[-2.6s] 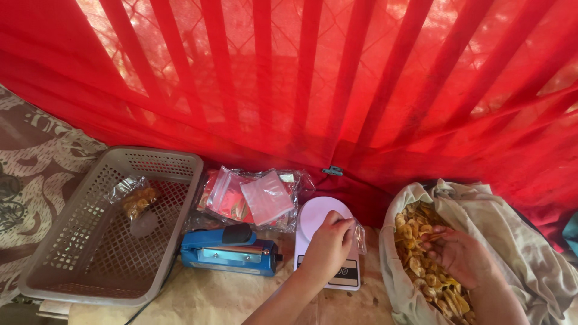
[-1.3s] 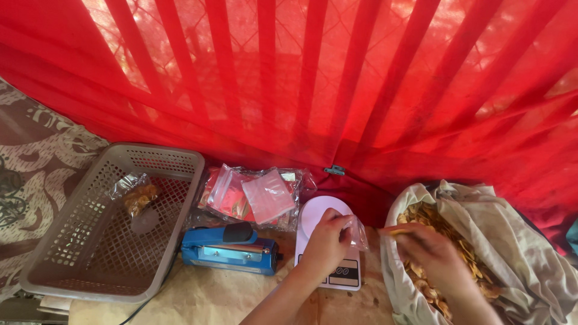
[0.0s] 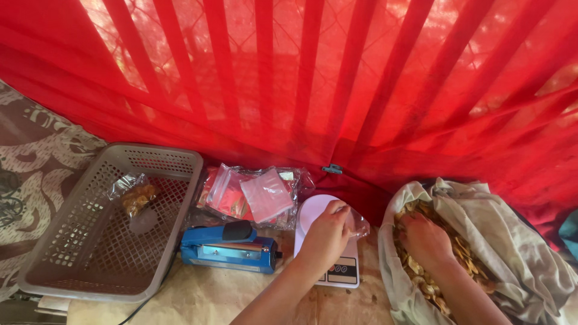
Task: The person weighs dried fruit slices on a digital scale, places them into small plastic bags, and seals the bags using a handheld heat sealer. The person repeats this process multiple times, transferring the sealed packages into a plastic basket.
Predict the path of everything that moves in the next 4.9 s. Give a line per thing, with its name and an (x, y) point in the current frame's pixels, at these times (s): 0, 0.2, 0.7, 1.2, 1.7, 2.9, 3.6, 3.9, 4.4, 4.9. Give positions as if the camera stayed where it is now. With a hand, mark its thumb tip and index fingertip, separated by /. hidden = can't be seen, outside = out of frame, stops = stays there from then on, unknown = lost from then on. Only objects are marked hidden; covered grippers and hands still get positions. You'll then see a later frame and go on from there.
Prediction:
small clear plastic bag: (359, 226) (357, 231) (360, 233) (358, 237) (359, 233) (426, 228) (377, 225) (377, 223) (393, 241) (372, 215)
dried fruit slice: hidden hidden (392, 220) (356, 218) hidden hidden hidden hidden hidden hidden
left hand: (344, 227)/(348, 208) (342, 229)/(347, 213) (349, 229)/(351, 227) (350, 227)/(355, 215) (354, 226)/(357, 216) (415, 216)/(423, 208) (377, 206)/(382, 201) (370, 211)/(374, 209) (398, 230)/(399, 223) (402, 235)/(402, 229)
right hand: (401, 236)/(402, 222) (411, 230)/(411, 224) (400, 217)/(392, 215) (367, 226)/(363, 213) (365, 225)/(365, 210) (446, 225)/(445, 209) (432, 227)/(429, 216) (432, 232)/(432, 226) (415, 224)/(408, 217) (415, 230)/(407, 216)

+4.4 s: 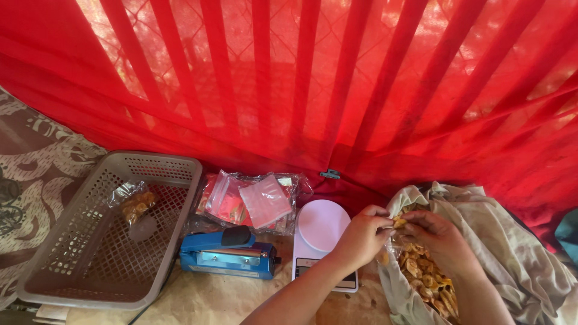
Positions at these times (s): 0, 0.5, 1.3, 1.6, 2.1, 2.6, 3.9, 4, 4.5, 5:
small clear plastic bag: (388, 242) (367, 217) (381, 234) (363, 230) (357, 222) (365, 222) (373, 227) (372, 228) (365, 224) (365, 226)
dried fruit slice: (398, 221) (404, 224) (395, 214) (364, 218) hidden hidden hidden hidden hidden hidden
left hand: (393, 231)/(394, 225) (397, 236)/(397, 230) (380, 217)/(382, 213) (362, 204)/(363, 199) (352, 208)/(356, 203) (349, 225)/(359, 213) (361, 226)/(364, 214) (363, 227)/(366, 215) (354, 220)/(356, 207) (354, 222)/(356, 210)
right hand: (410, 226)/(403, 218) (410, 232)/(403, 217) (399, 216)/(391, 214) (371, 213)/(369, 206) (363, 226)/(368, 223) (378, 213)/(382, 216) (420, 232)/(415, 223) (413, 226)/(409, 217) (408, 245)/(403, 234) (413, 253)/(413, 242)

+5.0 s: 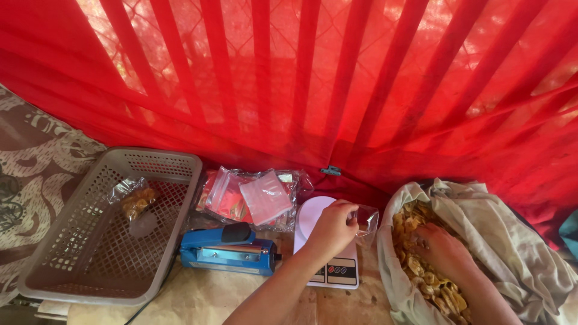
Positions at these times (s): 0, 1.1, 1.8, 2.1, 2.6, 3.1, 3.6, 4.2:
left hand: (355, 218)/(357, 207) (365, 229)/(369, 217) (359, 224)/(361, 212) (364, 226)/(367, 215) (363, 224)/(366, 213) (361, 225)/(364, 212) (368, 227)/(370, 215) (363, 226)/(366, 214)
right hand: (414, 249)/(414, 238) (409, 227)/(416, 226) (413, 234)/(418, 230) (413, 218)/(413, 213) (402, 221)/(403, 213) (409, 219)/(416, 216) (388, 213)/(388, 204) (406, 214)/(403, 206)

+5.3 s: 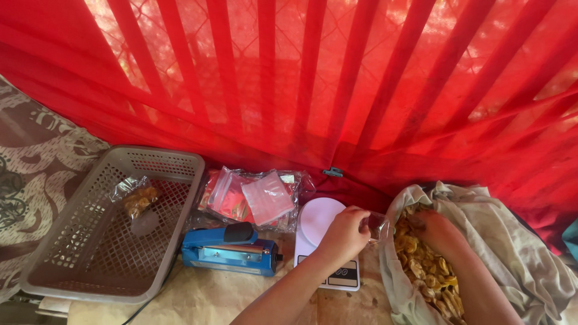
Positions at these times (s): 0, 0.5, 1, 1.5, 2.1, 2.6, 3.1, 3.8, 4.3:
dried fruit slice: hidden (389, 215) (378, 215) (376, 217) (376, 216) hidden hidden hidden hidden
left hand: (366, 227)/(369, 215) (368, 228)/(372, 215) (370, 220)/(372, 213) (371, 215)/(377, 212) (371, 218)/(377, 215) (361, 219)/(366, 207) stops
right hand: (415, 233)/(412, 219) (396, 217)/(393, 207) (387, 219)/(383, 204) (378, 223)/(378, 212) (395, 223)/(395, 208) (405, 209)/(405, 202) (413, 231)/(411, 225) (409, 234)/(407, 225) (402, 231)/(401, 226)

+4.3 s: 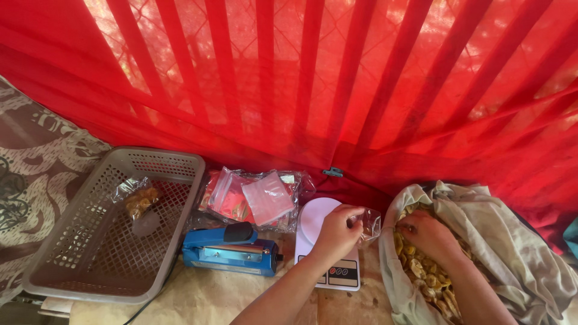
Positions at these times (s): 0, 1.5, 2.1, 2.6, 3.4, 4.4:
small clear plastic bag: (369, 227) (382, 231) (376, 229) (372, 229) (369, 226) (359, 222)
dried fruit slice: hidden hidden hidden (380, 218) (389, 211) (375, 215)
left hand: (361, 222)/(364, 210) (380, 232)/(380, 218) (376, 233)/(377, 212) (368, 225)/(370, 212) (366, 221)/(366, 214) (372, 232)/(373, 217)
right hand: (401, 230)/(400, 225) (389, 218)/(386, 212) (384, 225)/(381, 208) (386, 222)/(377, 209) (389, 207)/(377, 196) (383, 219)/(376, 209)

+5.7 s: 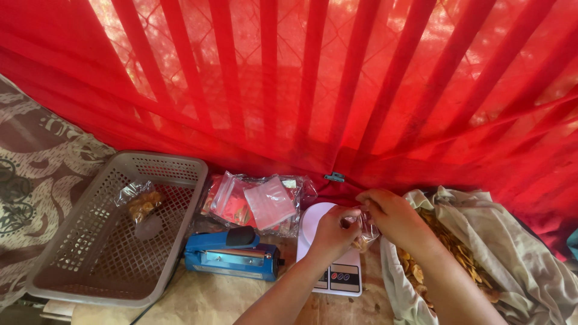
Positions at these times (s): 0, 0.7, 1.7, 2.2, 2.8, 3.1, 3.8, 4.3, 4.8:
right hand: (369, 202)/(361, 196) (414, 226)/(413, 224) (409, 224)/(413, 222) (390, 216)/(391, 212) (413, 243)/(407, 234) (411, 225)/(409, 220) (411, 245)/(412, 239) (405, 225)/(411, 225) (398, 224)/(399, 220)

